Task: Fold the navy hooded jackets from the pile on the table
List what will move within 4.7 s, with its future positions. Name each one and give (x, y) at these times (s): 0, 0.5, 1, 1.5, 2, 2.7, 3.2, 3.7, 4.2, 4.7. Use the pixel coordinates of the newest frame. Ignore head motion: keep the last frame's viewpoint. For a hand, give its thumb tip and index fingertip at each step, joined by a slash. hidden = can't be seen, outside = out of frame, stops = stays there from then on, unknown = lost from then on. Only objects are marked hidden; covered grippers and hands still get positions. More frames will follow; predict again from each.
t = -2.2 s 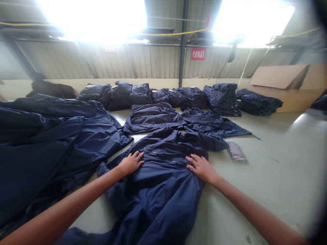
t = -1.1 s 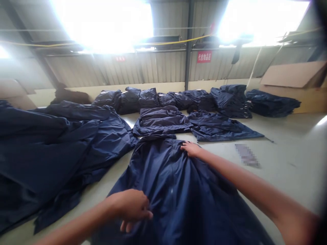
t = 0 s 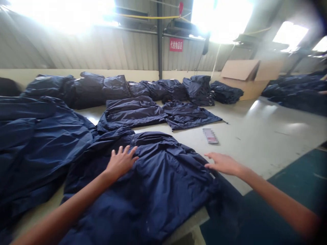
navy hooded jacket: (146, 184) (149, 185) (143, 180) (149, 173) (146, 164) (144, 167) (148, 171) (142, 164) (145, 164) (148, 165)
left hand: (136, 158)/(136, 148) (158, 168)/(159, 157) (111, 149)/(114, 144) (133, 142)/(134, 137) (134, 141)/(135, 133) (133, 139)/(134, 137) (137, 155)/(138, 147) (132, 140)/(135, 132) (131, 147)/(135, 137) (132, 145)/(131, 136)
right hand: (206, 163)/(202, 155) (203, 128)/(197, 124) (162, 152)/(158, 147) (156, 143)/(155, 139) (154, 135)/(151, 127) (150, 144)/(151, 143) (151, 146)/(152, 144) (149, 133)/(149, 132) (147, 135)/(145, 133) (155, 139)/(154, 135)

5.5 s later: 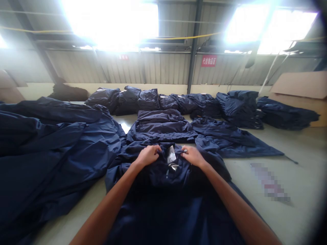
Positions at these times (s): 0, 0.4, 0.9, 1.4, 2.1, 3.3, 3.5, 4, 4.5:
navy hooded jacket: (169, 197) (168, 198) (169, 192) (169, 190) (169, 189) (172, 194) (172, 192) (171, 187) (170, 188)
left hand: (157, 154)/(161, 151) (159, 146)/(161, 143) (153, 150)/(154, 147) (160, 126)/(160, 120) (170, 150)/(169, 150) (172, 147)/(172, 151) (172, 150)/(171, 153) (173, 151)/(171, 152) (171, 148)/(170, 152)
right hand: (182, 154)/(180, 152) (178, 153)/(180, 145) (180, 150)/(179, 149) (178, 129)/(177, 125) (176, 149)/(174, 145) (174, 149)/(172, 150) stops

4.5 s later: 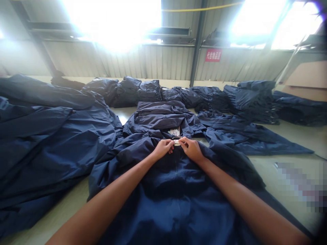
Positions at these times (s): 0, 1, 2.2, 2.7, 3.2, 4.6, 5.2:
navy hooded jacket: (175, 191) (174, 192) (177, 185) (179, 185) (178, 181) (187, 192) (203, 242)
left hand: (176, 141)/(174, 147) (174, 139)/(173, 145) (176, 147)/(179, 145) (176, 147)/(179, 145) (176, 147)/(178, 144) (248, 194)/(245, 170) (288, 177)/(287, 177)
right hand: (179, 142)/(178, 143) (181, 141)/(179, 141) (234, 136)/(233, 134) (269, 146)/(269, 140) (249, 139)/(243, 136) outside outside

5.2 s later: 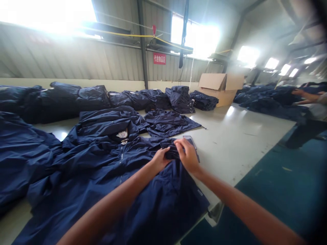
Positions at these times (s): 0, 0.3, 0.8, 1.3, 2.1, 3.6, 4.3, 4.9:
navy hooded jacket: (123, 187) (128, 196) (131, 196) (130, 191) (116, 185) (93, 209) (115, 214) (120, 208)
left hand: (168, 144)/(170, 144) (115, 143)/(115, 138) (121, 185)/(129, 172) (135, 169)/(137, 159) (93, 152)/(99, 146) (56, 200)/(44, 181) (62, 199)/(71, 184) (77, 195)/(74, 178)
right hand: (174, 148)/(171, 147) (167, 190)/(161, 180) (154, 155)/(151, 147) (147, 150)/(147, 144) (100, 171)/(99, 162) (108, 126)/(102, 124) (145, 155)/(149, 148) (154, 139)/(154, 137)

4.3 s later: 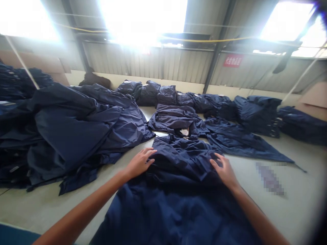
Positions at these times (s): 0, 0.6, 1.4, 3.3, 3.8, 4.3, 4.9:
navy hooded jacket: (179, 194) (185, 192) (182, 192) (189, 180) (190, 183) (179, 115) (176, 118)
left hand: (152, 159)/(157, 151) (156, 161)/(156, 148) (158, 155)/(157, 148) (158, 148)/(159, 148) unknown
right hand: (212, 160)/(214, 154) (231, 149)/(230, 148) (203, 170)/(200, 161) (228, 162)/(224, 160) (239, 172)/(234, 160) (199, 94)/(205, 85) (192, 128)/(191, 128)

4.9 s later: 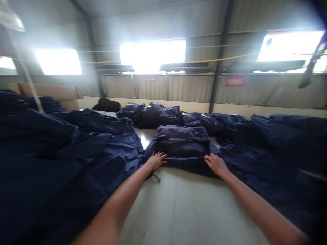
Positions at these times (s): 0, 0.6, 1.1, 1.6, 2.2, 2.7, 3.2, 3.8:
navy hooded jacket: (72, 157) (72, 157) (35, 183) (29, 188) outside outside hidden outside
left hand: (167, 163)/(169, 156) (73, 199)/(74, 177) outside outside outside/(172, 209) (183, 201)/(188, 194) outside (240, 208)/(250, 200)
right hand: (206, 161)/(205, 160) (137, 197)/(129, 182) (50, 196)/(72, 188) (92, 192)/(104, 195) outside outside unknown

